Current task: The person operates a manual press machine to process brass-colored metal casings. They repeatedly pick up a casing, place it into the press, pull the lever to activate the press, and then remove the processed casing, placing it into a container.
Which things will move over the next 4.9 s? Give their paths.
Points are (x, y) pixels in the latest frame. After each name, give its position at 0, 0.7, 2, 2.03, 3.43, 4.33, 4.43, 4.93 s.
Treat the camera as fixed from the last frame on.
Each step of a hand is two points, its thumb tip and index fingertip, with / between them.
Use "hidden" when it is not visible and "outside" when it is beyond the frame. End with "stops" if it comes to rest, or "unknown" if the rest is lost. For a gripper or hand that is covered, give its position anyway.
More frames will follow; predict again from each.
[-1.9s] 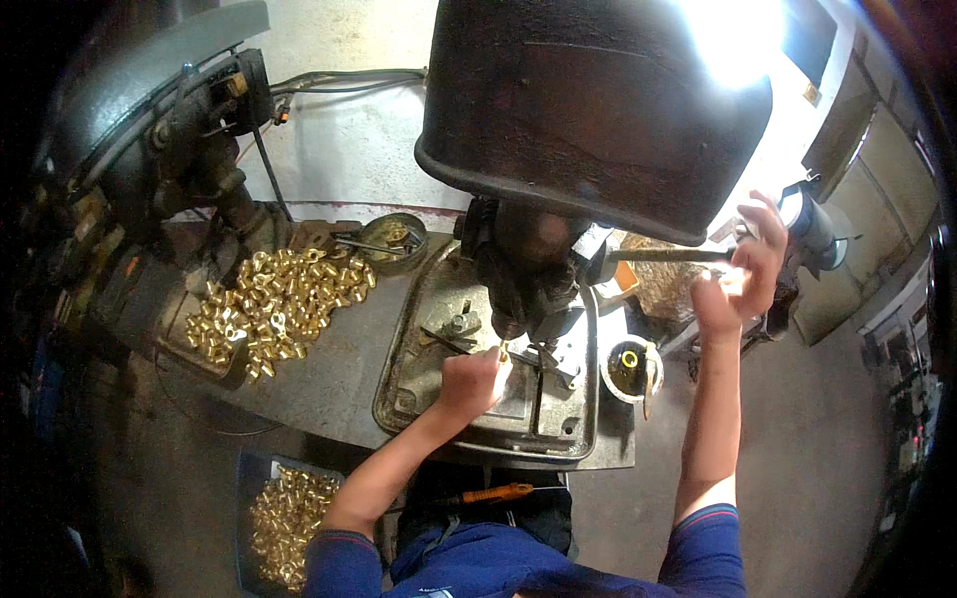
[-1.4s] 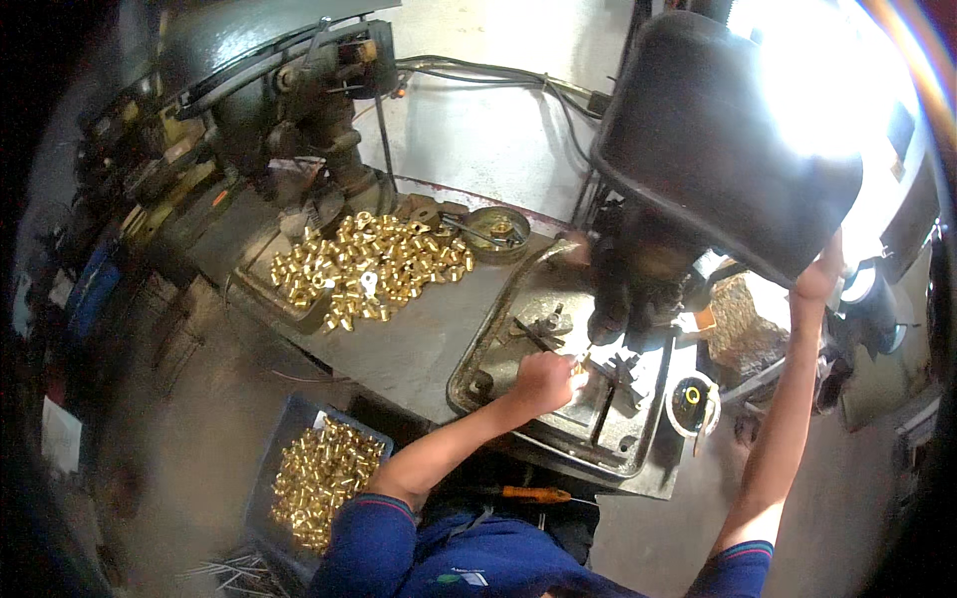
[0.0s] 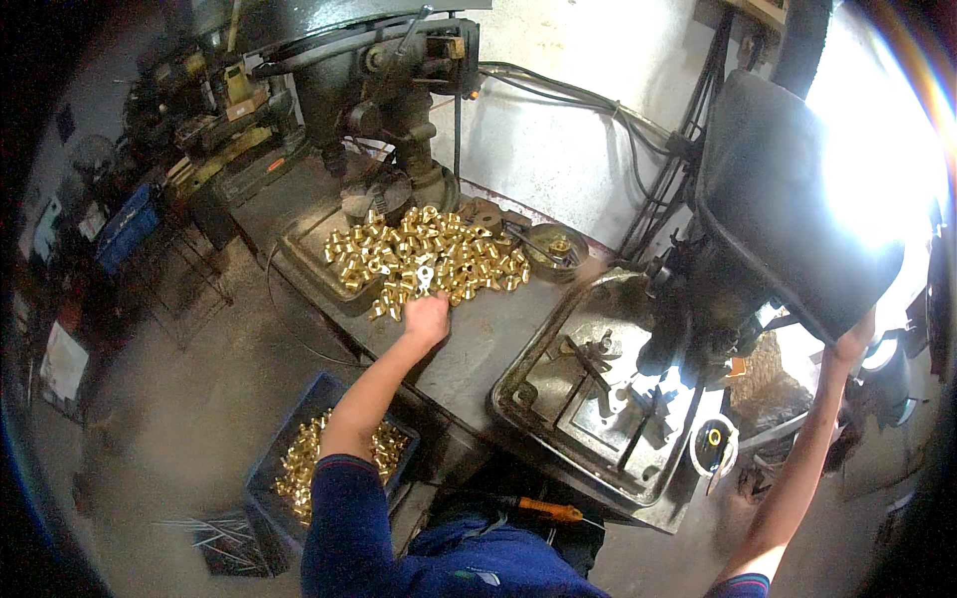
press lever with black grip: (782, 320) (845, 290) (845, 290) (845, 290) hidden (764, 395) (761, 400) (743, 408)
brass casing: (429, 298) (588, 449) (614, 390) stops
left hand: (440, 317)/(435, 308) (584, 426)/(583, 447) (621, 395)/(614, 390) (623, 394)/(616, 388) (615, 418)/(605, 406) (606, 417)/(621, 395) (606, 417)/(620, 395) (602, 414)/(601, 407)
right hand: (838, 298)/(858, 272) (585, 498)/(602, 439) (647, 512)/(651, 482) (647, 512)/(652, 482) (852, 315)/(859, 275) (793, 466)/(777, 473) (786, 470)/(769, 479) (743, 479)/(731, 492)

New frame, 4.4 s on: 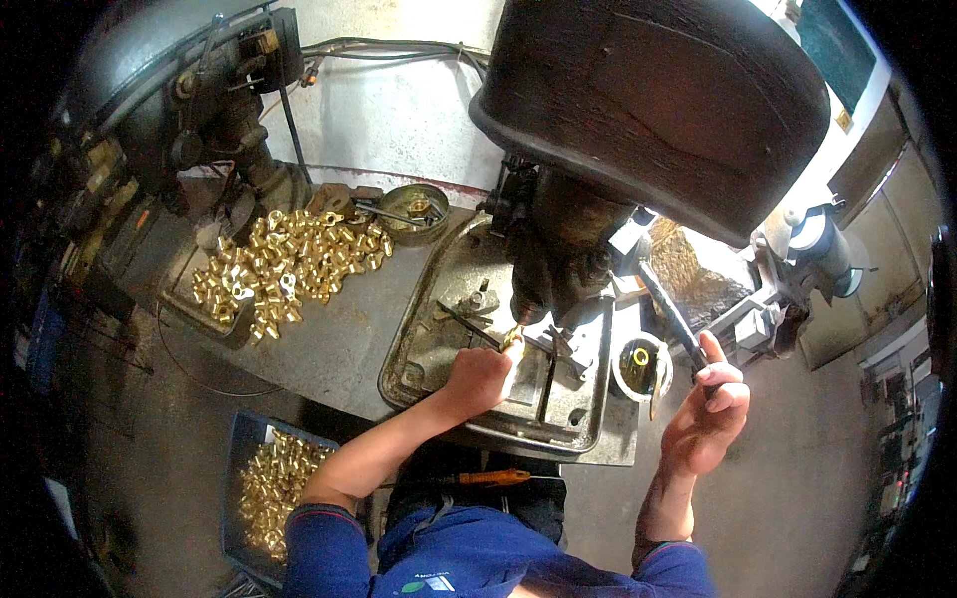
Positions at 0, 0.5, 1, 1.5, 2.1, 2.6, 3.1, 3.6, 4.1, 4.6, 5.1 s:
press lever with black grip: (674, 320) (656, 332) (642, 333) (632, 333) (636, 333) (651, 340) (671, 336) (690, 311) (691, 232) (679, 220) (689, 220)
brass casing: (511, 341) (512, 340) (512, 340) (510, 341) (513, 339) (512, 340) (512, 339) (513, 338) (521, 339) (334, 433) hidden
left hand: (511, 372)/(519, 344) (506, 370)/(502, 362) (515, 369)/(517, 347) (512, 368)/(508, 357) (508, 373)/(506, 364) (508, 378)/(506, 365) (510, 376)/(506, 366) (509, 367)/(507, 361) (512, 360)/(511, 354) (335, 431)/(330, 430) (264, 430)/(262, 426)
right hand: (727, 397)/(709, 409) (678, 414)/(669, 428) (639, 411)/(637, 428) (621, 413)/(619, 420) (638, 430)/(634, 414) (657, 423)/(654, 420) (654, 451)/(679, 404) (702, 370)/(723, 372) (754, 203)/(776, 208) (742, 177)/(765, 146) (754, 182)/(771, 152)

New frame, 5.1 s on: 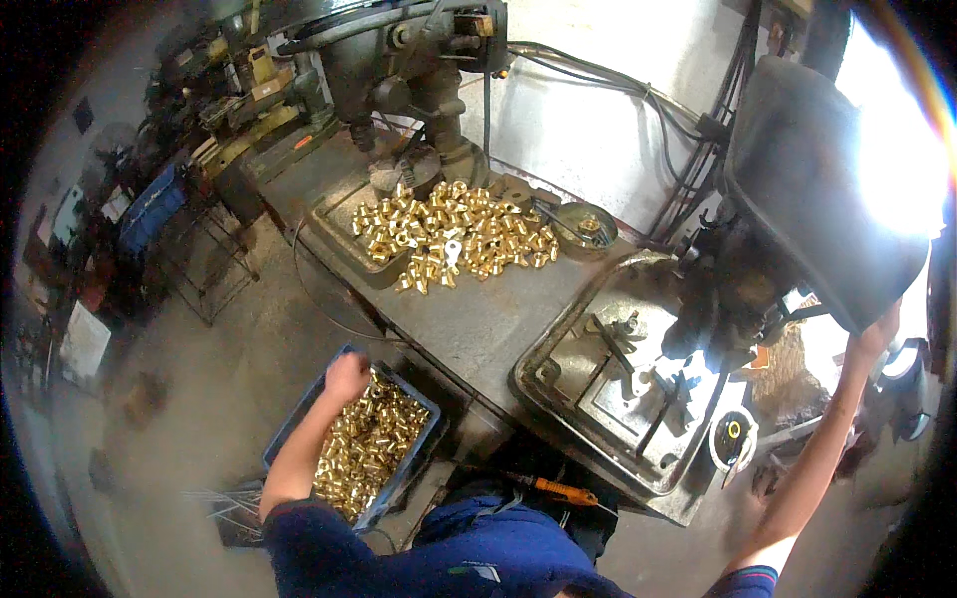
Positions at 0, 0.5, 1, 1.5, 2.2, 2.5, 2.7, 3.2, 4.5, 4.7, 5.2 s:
press lever with black grip: (810, 311) (806, 310) (839, 302) (878, 290) (878, 290) (878, 290) (878, 290) (878, 290) (803, 366) (789, 383) (775, 391)
brass casing: hidden hidden (430, 297) (620, 407) (626, 401) (635, 378) (636, 372) (635, 381) (638, 372) stops
left hand: (365, 371)/(363, 368) (405, 284)/(397, 279) (425, 287)/(431, 287) (618, 394)/(622, 396) (621, 392)/(629, 387) (633, 391)/(634, 378) (633, 381)/(631, 367) (644, 381)/(631, 375) (629, 401)/(626, 392) (627, 401)/(637, 383) (630, 397)/(642, 381)
right hand: (868, 292)/(886, 268) (864, 291)/(881, 266) (854, 285)/(872, 262) (786, 412)/(825, 378) (625, 480)/(649, 437) (617, 537)/(614, 505) (602, 547)/(599, 518) (649, 526)/(650, 496) (836, 451)/(830, 433) (807, 470)/(797, 465) (775, 478)/(763, 479)

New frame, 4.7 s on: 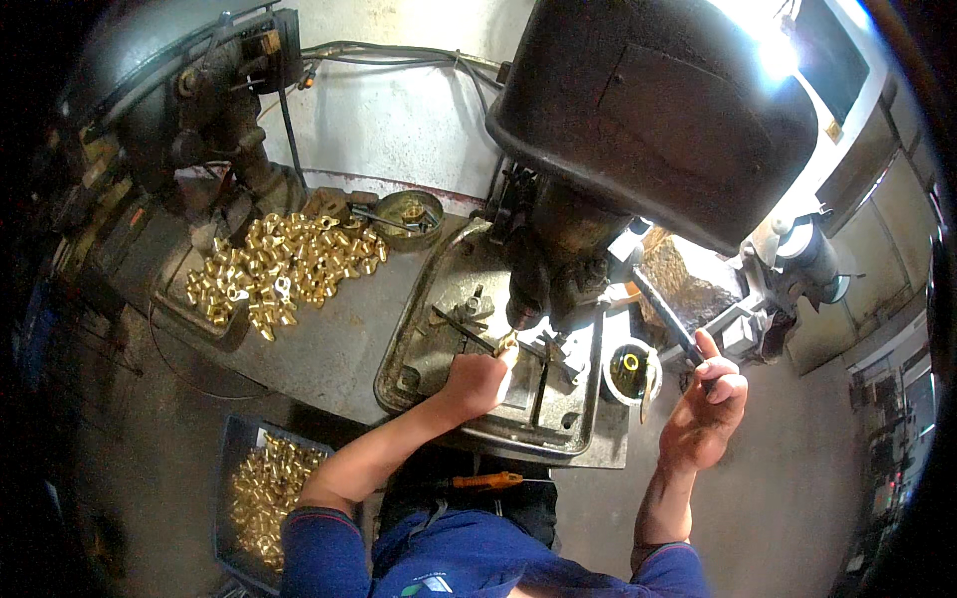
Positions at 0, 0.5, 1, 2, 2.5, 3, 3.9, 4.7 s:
press lever with black grip: (668, 318) (656, 330) (639, 335) (622, 335) (635, 340) (653, 345) (702, 290) (760, 195)
brass casing: (507, 345) (507, 343) (508, 345) (508, 346) (508, 345) (509, 344) (508, 343) (406, 396)
left hand: (508, 376)/(512, 355) (508, 372)/(514, 352) (506, 373)/(512, 353) (502, 372)/(504, 357) (501, 374)/(510, 353) (498, 371)/(509, 353) (502, 369)/(506, 356) (398, 400)/(397, 395)
right hand: (724, 401)/(712, 397) (690, 417)/(678, 419) (653, 412)/(646, 429) (613, 414)/(615, 420) (635, 425)/(631, 425) (643, 436)/(656, 416) (716, 319)/(745, 321) (648, 426)/(639, 408)

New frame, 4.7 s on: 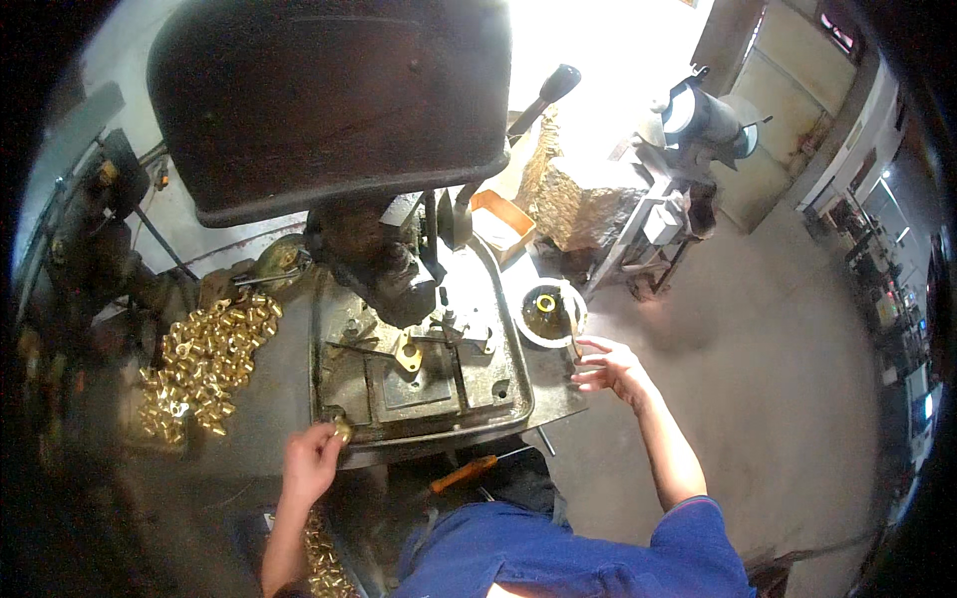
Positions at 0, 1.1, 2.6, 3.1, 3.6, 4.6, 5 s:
brass casing: hidden hidden hidden (210, 413) (212, 418) (429, 439) (434, 436)
thin oil brush: (573, 329) (453, 341) (586, 318) stops
left hand: (337, 439)/(335, 434) (237, 456)/(231, 453) (214, 427)/(207, 421) (222, 419)/(216, 419) (223, 424)/(217, 423) (412, 430)/(432, 427) (413, 424)/(428, 423)
right hand: (593, 360)/(580, 344) (485, 401)/(471, 379) (607, 362)/(605, 331) (624, 380)/(618, 355) (589, 421)/(582, 395) (470, 457)/(435, 409) (478, 452)/(447, 407)

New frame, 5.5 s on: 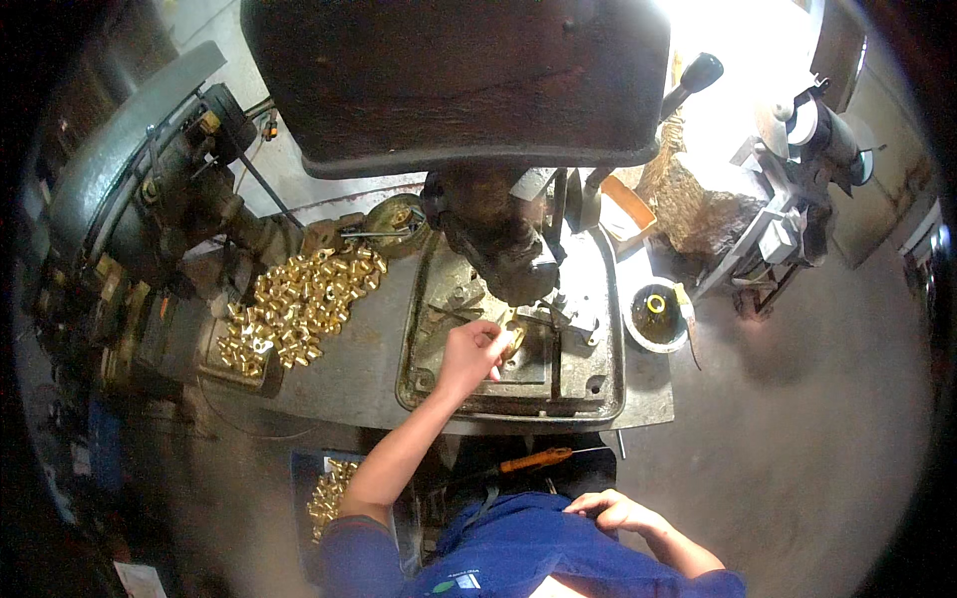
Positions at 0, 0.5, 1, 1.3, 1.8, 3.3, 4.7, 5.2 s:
press lever with black grip: (670, 103) (670, 103) (670, 103) (670, 103) (670, 103) (605, 273) (617, 279) (616, 284)
left hand: (509, 335)/(508, 340) (506, 340)/(498, 329) (515, 326)/(504, 325) (515, 330)/(505, 328) (515, 325)/(506, 329) (521, 357)/(521, 328) stops
right hand: (601, 524)/(567, 512) (583, 514)/(555, 497) (589, 507)/(565, 489) (590, 504)/(568, 485) (641, 457)/(620, 423) (718, 366)/(713, 349) (643, 369)/(646, 380) (648, 382)/(642, 377)

